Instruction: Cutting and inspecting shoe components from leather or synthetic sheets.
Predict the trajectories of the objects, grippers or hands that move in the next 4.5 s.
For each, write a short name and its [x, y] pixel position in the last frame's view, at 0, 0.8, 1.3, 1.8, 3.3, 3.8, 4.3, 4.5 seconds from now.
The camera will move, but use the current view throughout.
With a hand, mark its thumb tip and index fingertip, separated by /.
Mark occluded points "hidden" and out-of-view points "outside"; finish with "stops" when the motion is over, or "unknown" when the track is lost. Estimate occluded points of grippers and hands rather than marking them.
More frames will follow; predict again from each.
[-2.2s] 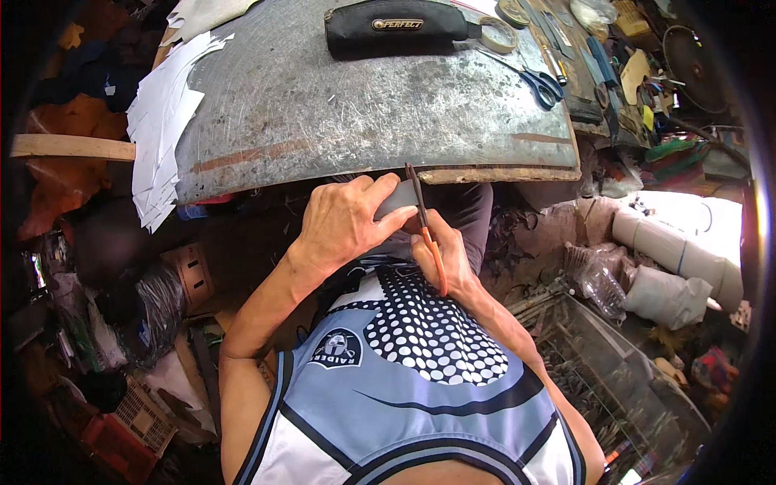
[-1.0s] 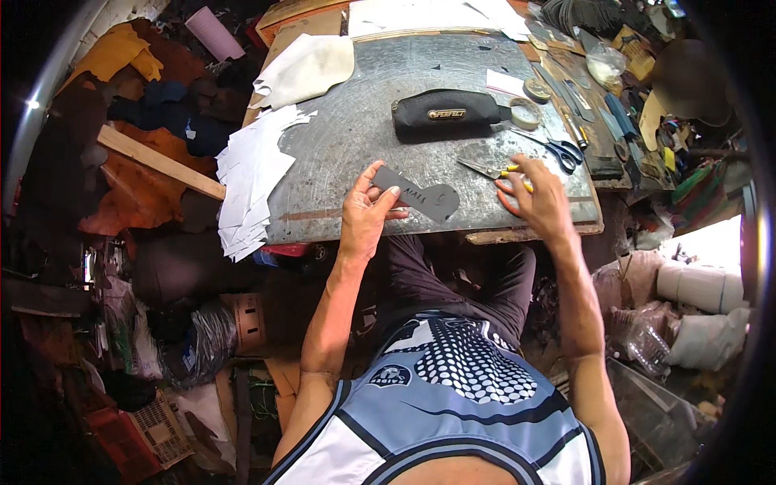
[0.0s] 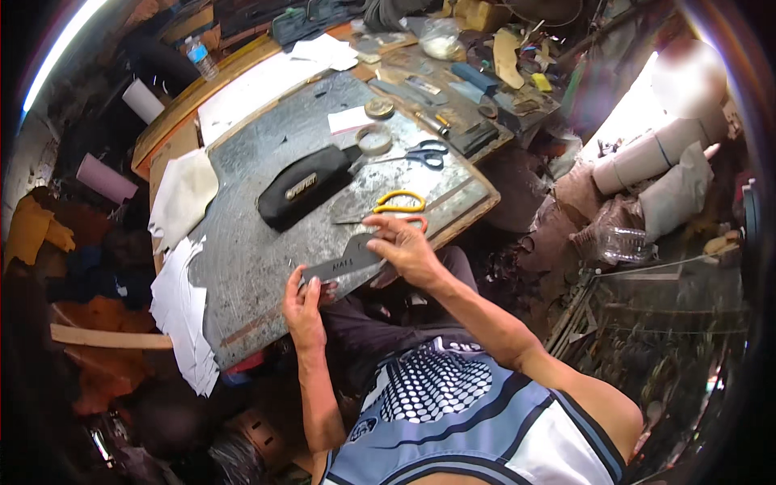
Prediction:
short grey pattern piece with handwritten label: [346, 261] [385, 248] [383, 241] [384, 239] [388, 269] [362, 270] [383, 286] [389, 291]
left hand: [314, 279]/[304, 263] [361, 291]/[353, 280] [320, 308]/[319, 293] [331, 295]/[330, 277] [374, 266]/[341, 238] [374, 268]/[359, 251] [354, 274]/[363, 262] [362, 280]/[364, 264]
right hand: [372, 246]/[364, 225] [401, 230]/[392, 223] [392, 226]/[393, 219] [395, 226]/[395, 218] [397, 257]/[400, 251] [384, 277]/[384, 268] [386, 270]/[389, 267] [386, 267]/[386, 266]

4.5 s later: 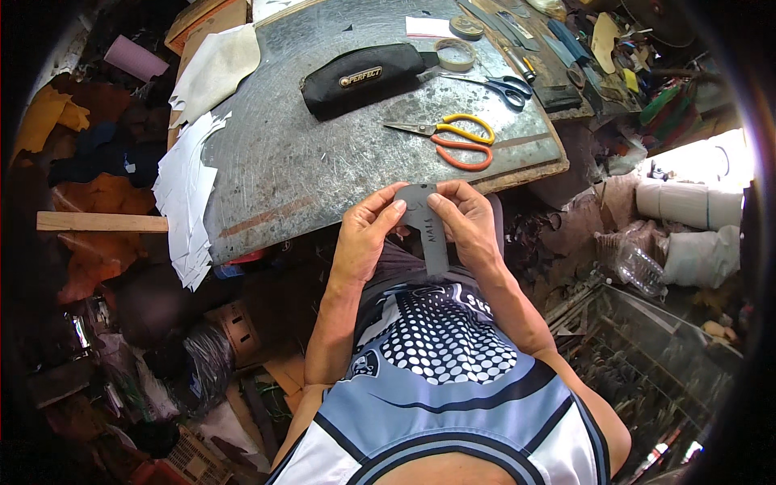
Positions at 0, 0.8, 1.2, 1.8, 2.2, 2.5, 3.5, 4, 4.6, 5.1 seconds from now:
short grey pattern piece with handwritten label: [427, 226] [397, 193] [415, 201] [413, 194] [428, 211] [425, 213] [409, 213] [402, 211] [391, 230] [395, 227]
left hand: [401, 205]/[406, 187] [359, 184]/[361, 164] [320, 185]/[317, 165] [402, 221]/[404, 204] [404, 235]/[409, 214] [384, 221]/[391, 205] [361, 210]/[366, 199] [366, 210]/[369, 199] [361, 224]/[354, 189] [339, 205]/[351, 190]
right hand: [432, 198]/[430, 196] [436, 218]/[425, 220] [447, 220]/[444, 237] [420, 239]/[409, 250] [451, 223]/[444, 223] [463, 199]/[455, 200] [453, 214]/[449, 209] [447, 220]/[440, 212] [436, 241]/[423, 234] [439, 238]/[425, 229]

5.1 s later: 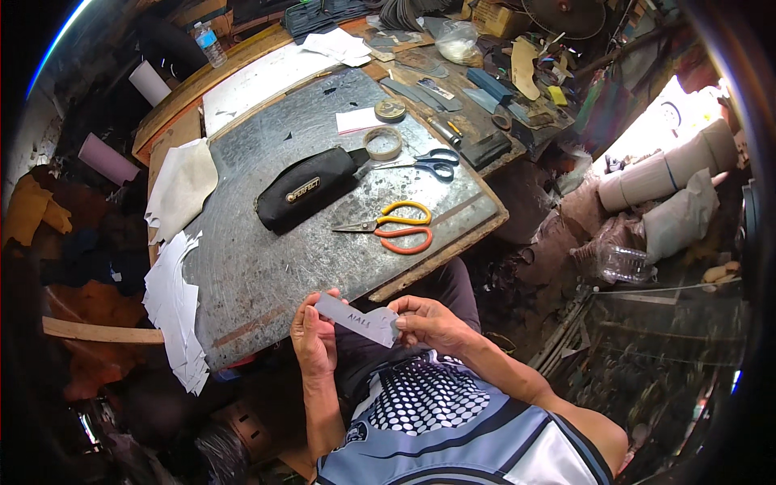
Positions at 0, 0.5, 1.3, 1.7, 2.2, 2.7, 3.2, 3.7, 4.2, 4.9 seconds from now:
short grey pattern piece with handwritten label: [359, 320] [360, 323] [354, 291] [370, 296] [371, 297] [368, 298] [366, 313] [361, 317] stops
left hand: [307, 311]/[315, 296] [329, 321]/[317, 292] [317, 302]/[314, 289] [336, 307]/[330, 291] [328, 305]/[338, 297] [345, 310]/[354, 305] [342, 324]/[330, 296] [334, 327]/[325, 296] [333, 320]/[313, 288] [323, 313]/[311, 285]
right hand: [400, 321]/[387, 314] [402, 323]/[389, 316] [405, 302]/[398, 291] [408, 296]/[399, 285] [408, 300]/[396, 294] [408, 299]/[398, 292] [403, 302]/[392, 292] [397, 314]/[381, 303] stops

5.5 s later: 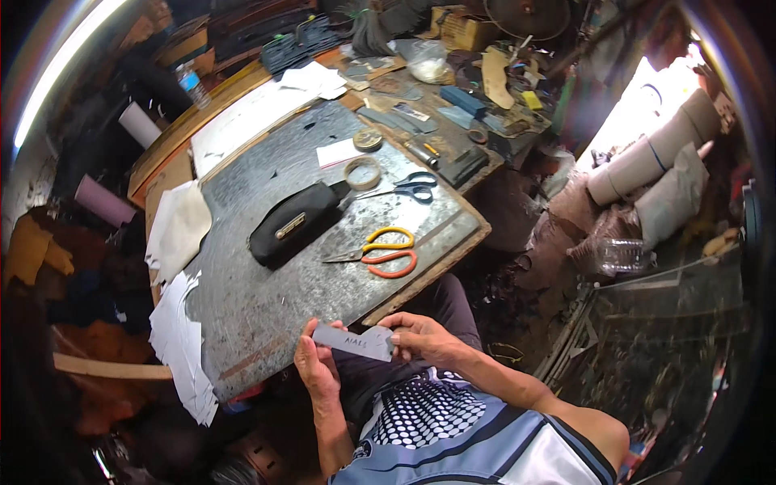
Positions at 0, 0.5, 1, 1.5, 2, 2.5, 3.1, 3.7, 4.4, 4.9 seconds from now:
short grey pattern piece with handwritten label: [354, 341] [354, 340] [357, 337] [353, 337] [357, 337] [357, 339] [355, 340] [357, 324] [356, 327] [366, 345]
left hand: [303, 339]/[311, 318] [316, 342]/[314, 317] [327, 339]/[319, 320] [323, 336]/[331, 325] [331, 339]/[337, 326] [333, 341]/[338, 324] [344, 344]/[345, 323] [357, 334]/[366, 332] [345, 333]/[353, 333] [321, 338]/[332, 338]
right hand: [394, 336]/[380, 329] [392, 338]/[381, 328] [396, 334]/[386, 321] [394, 334]/[383, 321] [396, 335]/[384, 321] [397, 334]/[387, 328] [396, 338]/[386, 331] [402, 330]/[391, 321] [397, 333]/[386, 323] [408, 344]/[397, 333]

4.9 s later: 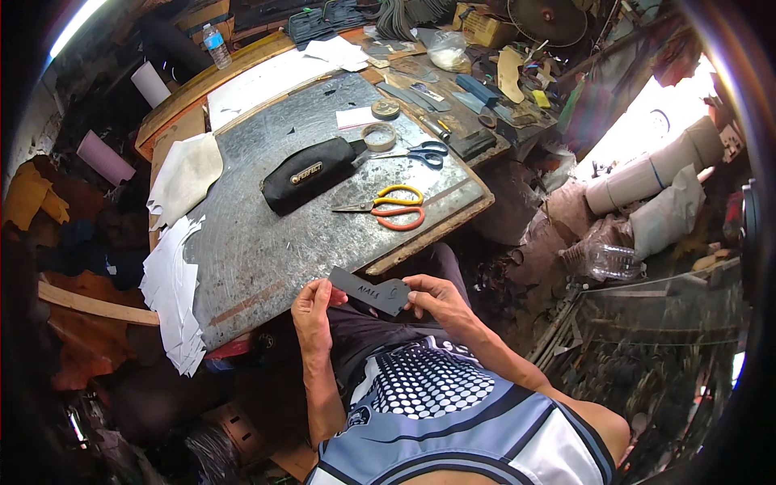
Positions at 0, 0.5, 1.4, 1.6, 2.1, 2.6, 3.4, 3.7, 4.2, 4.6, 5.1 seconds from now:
short grey pattern piece with handwritten label: [370, 291] [462, 214] [420, 89] [419, 89] [419, 89] [419, 89] [419, 89] [419, 89] [419, 89] [419, 89] [415, 96]
long curved grey pattern piece: hidden hidden [394, 38] [394, 38] [392, 43] [397, 46] [407, 48] [423, 47] [374, 92] [377, 108] [372, 96]
left hand: [325, 281]/[335, 283] [360, 251]/[358, 245] [342, 273]/[320, 257] [347, 284]/[324, 261] [355, 289]/[325, 267] [353, 275]/[323, 265] [349, 270]/[321, 256] [350, 248]/[321, 232] [378, 122]/[364, 133] [391, 130]/[368, 132] [383, 116]/[373, 120]
right hand: [411, 296]/[400, 286] [495, 214]/[488, 210] [442, 92]/[441, 92] [429, 67]/[429, 70] [398, 51]/[407, 50] [409, 52]/[411, 54] [418, 51]/[424, 54] [442, 73]/[437, 77] [426, 128]/[412, 113] [429, 104]/[437, 95] [426, 107]/[431, 98]

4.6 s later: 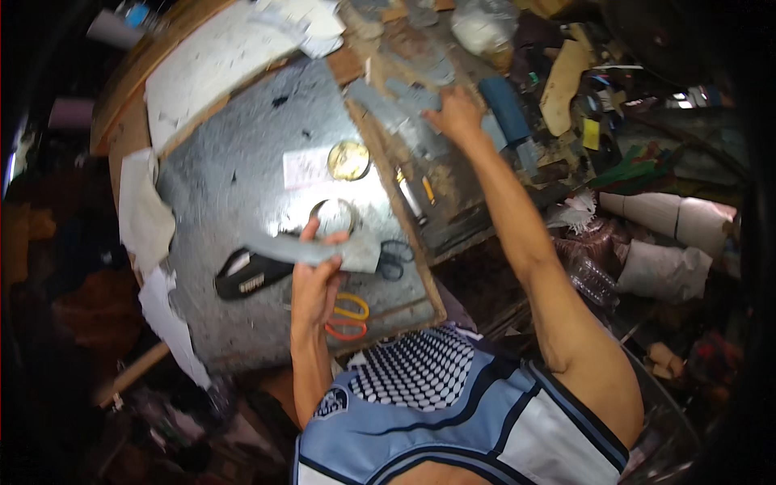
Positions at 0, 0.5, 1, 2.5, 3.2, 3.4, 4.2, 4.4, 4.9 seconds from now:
short grey pattern piece with handwritten label: [415, 95] [413, 88] [385, 133] hidden hidden hidden hidden hidden hidden
long curved grey pattern piece: [313, 252] [307, 224] [308, 223] [315, 216] [320, 217] [325, 216] [309, 223] [312, 219] [326, 218]
left hand: [336, 257]/[316, 223] [330, 221]/[321, 206] [334, 219]/[327, 204] [339, 213]/[335, 202] [321, 211]/[318, 198] [322, 212]/[319, 200] [314, 217]/[312, 209] [316, 215]/[316, 208] [320, 212]/[318, 214]
right hand: [428, 114]/[444, 95] [426, 106]/[439, 84] [417, 131]/[416, 121] [392, 202]/[379, 184] [393, 201]/[381, 176] [394, 201]/[383, 176] [386, 205]/[375, 188] [390, 203]/[379, 186] [392, 206]/[382, 188]

